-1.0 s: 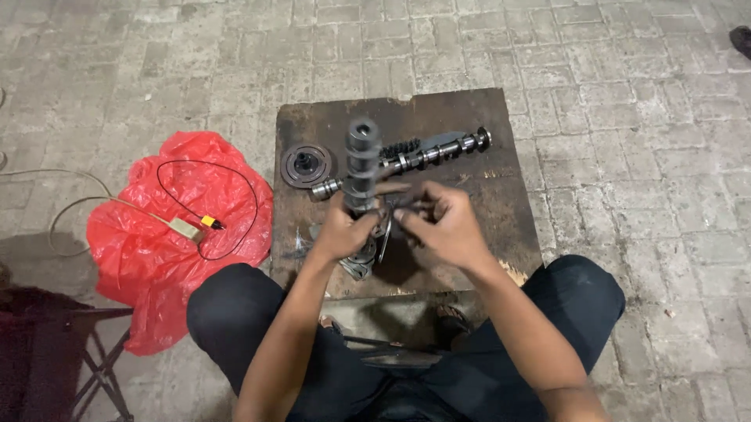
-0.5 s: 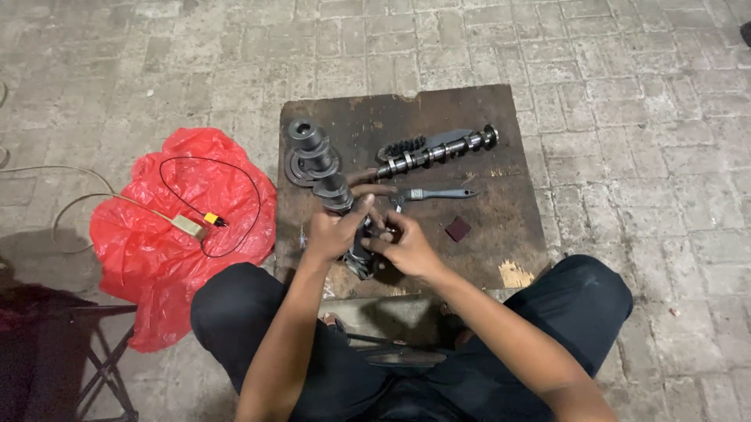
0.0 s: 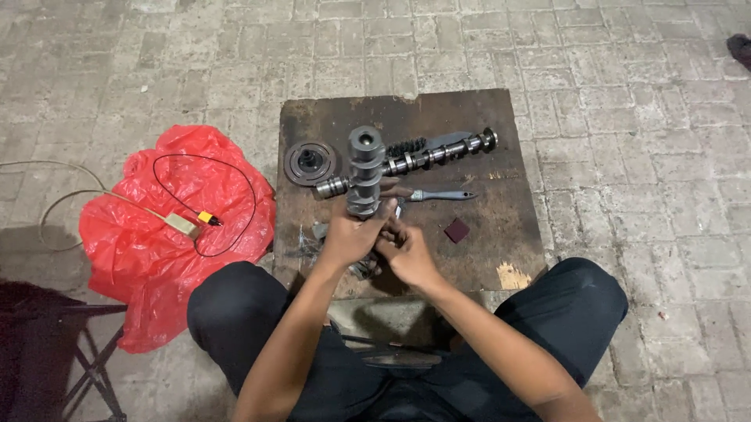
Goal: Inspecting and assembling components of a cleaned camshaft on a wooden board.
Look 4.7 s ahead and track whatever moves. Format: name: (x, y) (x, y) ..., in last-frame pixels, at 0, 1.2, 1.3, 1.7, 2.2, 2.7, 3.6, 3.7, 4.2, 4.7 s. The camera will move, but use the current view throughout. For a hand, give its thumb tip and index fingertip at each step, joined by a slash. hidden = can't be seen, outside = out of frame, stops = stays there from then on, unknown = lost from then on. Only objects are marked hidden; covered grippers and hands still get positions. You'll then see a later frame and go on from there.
left hand: (399, 198)/(399, 182) (358, 203)/(370, 193) (362, 200)/(380, 192) (376, 206)/(381, 174) (379, 208)/(387, 179) (380, 208)/(392, 193) (380, 206)/(382, 173) (378, 205)/(380, 172) (370, 206)/(380, 183) (378, 211)/(391, 190)
right hand: (373, 243)/(373, 242) (372, 246)/(380, 241) (368, 245)/(377, 238) (378, 233)/(380, 223) (374, 242)/(377, 227) (378, 249)/(376, 227) (385, 222)/(383, 226) (381, 224)/(383, 228) (379, 226)/(374, 230) (380, 220)/(381, 232)

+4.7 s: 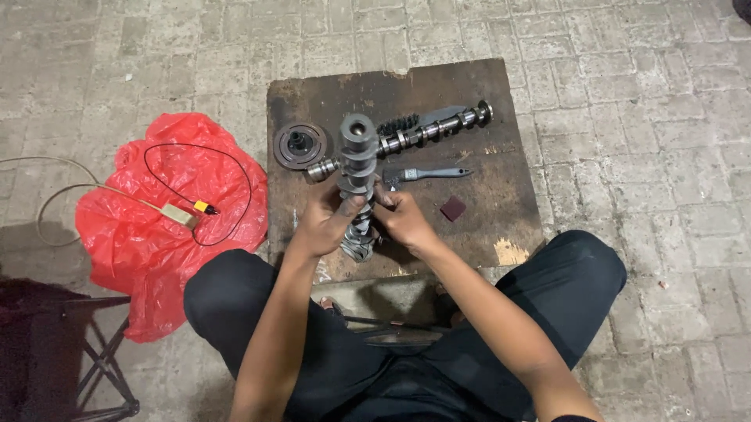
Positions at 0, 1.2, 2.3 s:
grey metal camshaft: (357, 188) (357, 172) (361, 172)
left hand: (365, 193)/(377, 170) (365, 173)/(375, 164) (364, 176)/(372, 161)
right hand: (370, 202)/(371, 215) (348, 217)/(367, 213) (338, 214)/(368, 213)

